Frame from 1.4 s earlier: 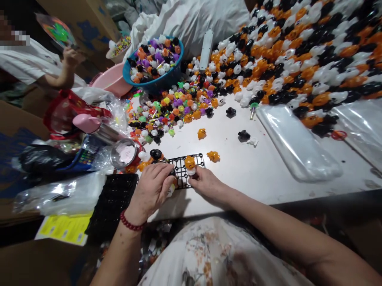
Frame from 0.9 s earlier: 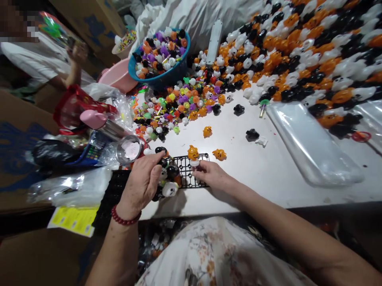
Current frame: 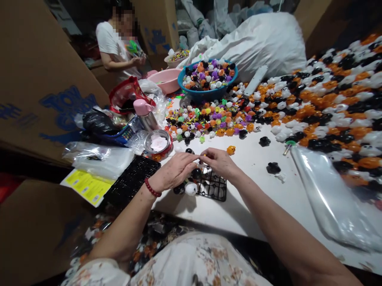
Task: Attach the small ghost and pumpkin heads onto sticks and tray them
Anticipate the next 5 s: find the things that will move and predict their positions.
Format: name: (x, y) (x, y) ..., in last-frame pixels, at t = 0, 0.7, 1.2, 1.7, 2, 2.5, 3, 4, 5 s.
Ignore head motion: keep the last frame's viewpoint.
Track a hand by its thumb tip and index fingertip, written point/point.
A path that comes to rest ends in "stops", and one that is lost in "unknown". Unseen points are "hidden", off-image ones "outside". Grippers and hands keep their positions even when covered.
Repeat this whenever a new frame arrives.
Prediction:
black-headed stick with green collar: (292, 141) (292, 141) (283, 140) (272, 139) (265, 138) (230, 155) (202, 159) (197, 167) (184, 149)
left hand: (195, 165)/(203, 158) (195, 172)/(202, 159) (194, 172)/(200, 164) (195, 167)/(199, 162) (193, 166)/(199, 164) (193, 167)/(199, 165) (193, 167)/(201, 164) (195, 165)/(203, 161) (229, 206)/(237, 201)
right hand: (200, 157)/(201, 160) (194, 162)/(193, 167) (224, 149)/(222, 151) unknown

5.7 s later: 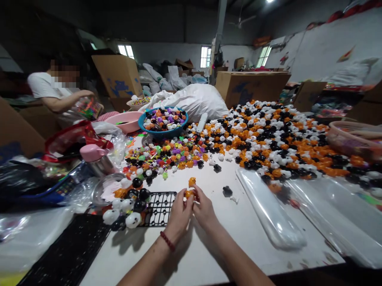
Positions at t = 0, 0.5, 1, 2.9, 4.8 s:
orange pumpkin head: (189, 194) (181, 193) hidden (177, 195) hidden
orange pumpkin head: hidden hidden hidden (179, 202) (172, 194)
left hand: (188, 196)/(188, 192) (184, 188)/(184, 190) unknown
right hand: (190, 201)/(191, 186) (197, 166)/(195, 163) (194, 171)/(191, 169) (189, 197)/(186, 198) (167, 180)/(164, 177)

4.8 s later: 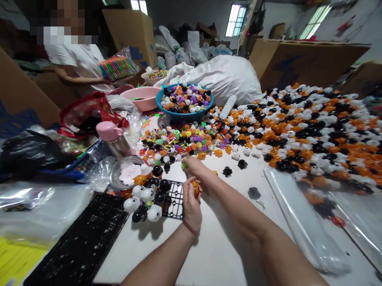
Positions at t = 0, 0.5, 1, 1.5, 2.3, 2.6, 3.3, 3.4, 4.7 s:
orange pumpkin head: (195, 188) (203, 186) (208, 189) (209, 192) (212, 194) (215, 187) (204, 202) (198, 190) hidden
stick with yellow-green collar: (184, 165) (216, 189) (215, 195) (215, 197) (216, 197) (223, 193) (212, 194) (208, 186) hidden
left hand: (190, 184)/(194, 179) (199, 180)/(199, 182) (205, 183)/(205, 183) (211, 187)/(210, 188) (211, 185)/(210, 189) (221, 193)/(213, 180) (200, 226)/(196, 208) (179, 216)/(175, 196) (165, 184)/(169, 174)
right hand: (186, 168)/(182, 165) (218, 194)/(214, 185) (219, 199)/(215, 197) (215, 199)/(214, 203) (218, 201)/(213, 200) (230, 204)/(224, 196) (224, 192)/(222, 189) (216, 186)/(214, 183) (199, 185)/(200, 179)

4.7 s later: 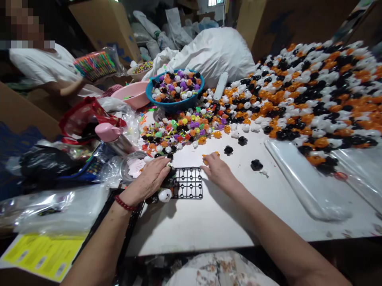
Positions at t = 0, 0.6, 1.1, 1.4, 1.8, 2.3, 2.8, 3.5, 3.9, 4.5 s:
orange pumpkin head: (206, 160) (184, 147) (176, 154) (169, 159) stops
stick with purple collar: hidden (185, 157) (178, 162) (173, 165) hidden hidden hidden hidden (174, 164) (174, 164)
orange pumpkin head: (216, 155) (216, 155) (216, 155) (216, 155) (216, 155) (217, 162) (218, 169) (219, 169) (219, 156) (232, 161)
yellow stick with purple collar: hidden hidden hidden hidden hidden hidden hidden hidden (228, 138) (244, 164)
orange pumpkin head: hidden hidden hidden hidden hidden hidden hidden hidden (224, 164) (230, 169)
left hand: (167, 170)/(170, 161) (169, 168)/(170, 162) (166, 169)/(170, 162) (169, 165)/(172, 152) (173, 167)/(176, 159) (222, 188)/(216, 176) (224, 165)/(218, 164) (224, 164)/(222, 166) (221, 160)/(221, 162) (226, 161)/(230, 165)
right hand: (200, 166)/(201, 161) (181, 165)/(182, 164) unknown

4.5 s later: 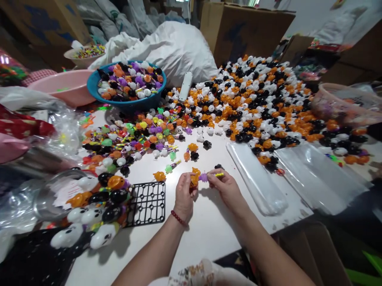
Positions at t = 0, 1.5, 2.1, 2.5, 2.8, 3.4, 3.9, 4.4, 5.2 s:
orange pumpkin head: (195, 174) hidden (217, 170) stops
yellow stick with purple collar: (207, 177) hidden (225, 178) stops
orange pumpkin head: (194, 183) (194, 178) (189, 178) (191, 175) (194, 177) (195, 180) (196, 181) (194, 179) (206, 163)
stick with orange collar: hidden hidden (203, 176) (200, 185) (201, 184) (199, 183) (201, 185) (203, 182) (211, 172)
stick with green collar: (170, 168) (170, 168) (170, 168) (170, 168) (170, 168) (170, 168) (170, 168) (170, 168) (182, 173)
left hand: (189, 174)/(195, 177) (199, 187)/(202, 176) (185, 172)/(189, 176) (188, 172)/(189, 172) (189, 173)/(192, 173) (190, 174)/(192, 178) (190, 174)/(192, 177) unknown
right hand: (208, 176)/(209, 176) (186, 161)/(180, 158) (203, 182)/(200, 170) (201, 190)/(199, 182) (200, 188)/(201, 185) (197, 185)/(196, 182) (200, 189)/(201, 186) (203, 186)/(201, 185) (188, 175)/(183, 167)

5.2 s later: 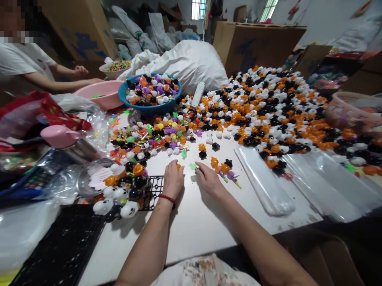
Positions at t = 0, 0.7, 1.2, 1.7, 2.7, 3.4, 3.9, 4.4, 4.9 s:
orange pumpkin head: (178, 167) (199, 184) (194, 187) (188, 191) stops
stick with green collar: (193, 166) (208, 184) (201, 191) (199, 194) stops
black plastic head: (202, 155) (202, 155) (202, 155) (193, 157) (179, 168) (186, 172) (194, 184) stops
stick with white collar: hidden hidden hidden hidden (188, 167) (190, 178) (203, 182) stops
stick with green collar: (184, 154) (184, 154) (184, 154) (184, 154) (184, 154) (184, 154) (194, 150) (194, 142) hidden
orange pumpkin head: (202, 147) (202, 147) (202, 147) (202, 147) (202, 147) (202, 147) (201, 144) (194, 152) (184, 164)
left hand: (182, 167)/(182, 164) (196, 168)/(200, 179) (201, 173)/(199, 184) unknown
right hand: (198, 170)/(193, 163) (209, 184)/(205, 182) (203, 184)/(203, 188) (191, 160)/(188, 156) (194, 169)/(191, 170) (190, 173)/(187, 176) (200, 153)/(197, 150) (196, 146)/(195, 143) unknown

